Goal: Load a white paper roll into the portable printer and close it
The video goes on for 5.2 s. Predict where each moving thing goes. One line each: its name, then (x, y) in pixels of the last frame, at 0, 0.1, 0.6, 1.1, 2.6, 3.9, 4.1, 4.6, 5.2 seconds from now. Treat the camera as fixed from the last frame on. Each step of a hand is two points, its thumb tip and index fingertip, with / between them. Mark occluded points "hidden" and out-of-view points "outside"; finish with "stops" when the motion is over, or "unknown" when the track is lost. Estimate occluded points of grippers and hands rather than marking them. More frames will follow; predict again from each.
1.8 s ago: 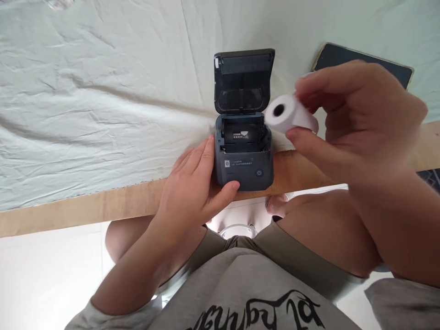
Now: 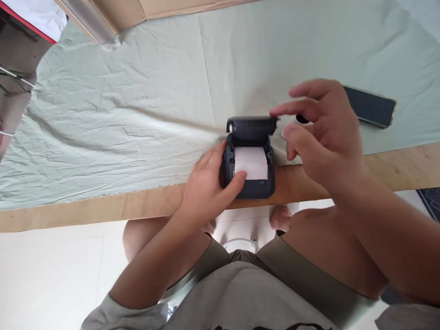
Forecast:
white paper roll with narrow core: (250, 159) hidden hidden hidden (254, 162) (365, 104) (342, 117) (334, 119) (337, 118)
left hand: (241, 171)/(231, 142) (243, 171)/(233, 143) (246, 181)/(241, 151) (252, 195)/(235, 144) (243, 192)/(227, 151) (239, 191)/(231, 149) stops
right hand: (278, 130)/(274, 108) (275, 140)/(286, 151) (252, 156)/(289, 167) (263, 148)/(282, 169) (264, 146)/(265, 125) (323, 114)/(336, 112) (310, 130)/(328, 120) (307, 133)/(320, 96) (283, 134)/(288, 110)

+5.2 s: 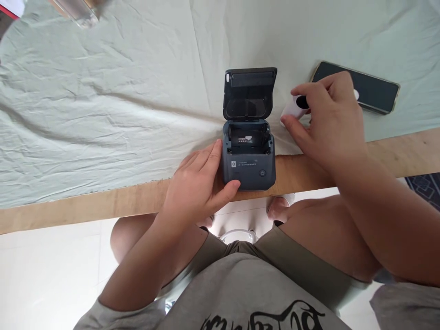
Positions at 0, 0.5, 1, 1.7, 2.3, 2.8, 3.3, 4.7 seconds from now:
white paper roll with wide core: (295, 107) (283, 119) (279, 119) (275, 121) (270, 124) (247, 137) (244, 146) hidden
left hand: (237, 179)/(225, 140) (239, 180)/(226, 140) (238, 180)/(224, 141) (238, 180)/(225, 140) (239, 181)/(226, 139) (241, 182)/(226, 143) (237, 152)/(233, 136) (233, 164)/(243, 140)
right hand: (282, 122)/(287, 95) (275, 137)/(279, 101) (275, 138)/(269, 112) unknown

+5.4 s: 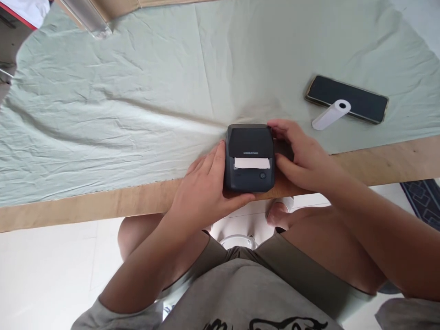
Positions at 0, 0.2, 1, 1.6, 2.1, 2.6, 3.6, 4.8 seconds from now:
white paper roll with narrow core: (331, 115) (331, 115) (331, 115) (331, 115) (331, 115) (331, 115) (331, 115) (263, 137)
white paper roll with wide core: hidden hidden hidden (253, 151) (252, 148) (325, 105) (294, 122) (294, 122)

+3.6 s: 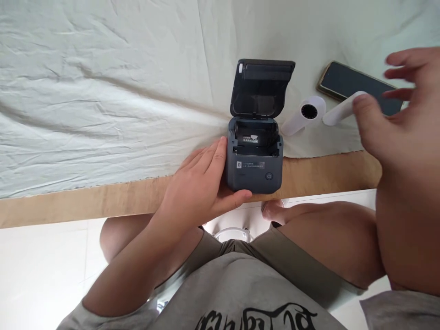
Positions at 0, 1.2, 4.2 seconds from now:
white paper roll with narrow core: (343, 109) (280, 134) hidden
left hand: (250, 190)/(229, 138) (253, 193)/(230, 137) (251, 171)/(239, 124)
right hand: (340, 107)/(378, 61) (283, 134)/(284, 134) (275, 134)/(288, 166)

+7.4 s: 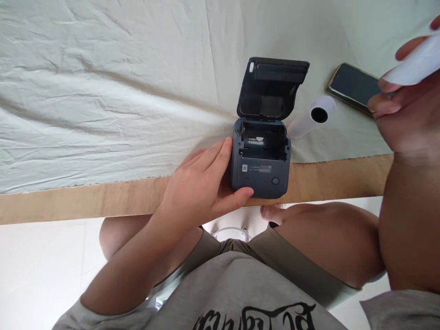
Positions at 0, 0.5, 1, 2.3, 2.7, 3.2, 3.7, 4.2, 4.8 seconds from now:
white paper roll with narrow core: hidden (358, 107) (354, 107) (368, 104) stops
white paper roll with wide core: (311, 117) (311, 117) (311, 117) (299, 128) (308, 123) (318, 120) (314, 125) (303, 129) (265, 127)

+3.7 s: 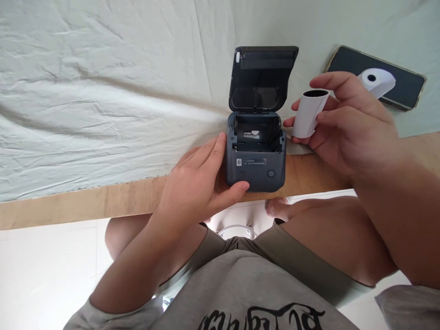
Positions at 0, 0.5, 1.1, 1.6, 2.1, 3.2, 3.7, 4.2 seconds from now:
white paper roll with wide core: (309, 114) (294, 116) (257, 118) (253, 133) (254, 147) hidden hidden hidden
left hand: (245, 178)/(229, 133) (247, 180)/(232, 133) (248, 186)/(233, 137) (233, 174)/(238, 136) (247, 156)/(241, 122) unknown
right hand: (301, 123)/(303, 88) (285, 136)/(282, 100) (254, 122)/(269, 124) (261, 133)/(270, 145) (268, 170)/(268, 175) (272, 136)/(267, 113) (268, 146)/(258, 113) (360, 34)/(300, 32)

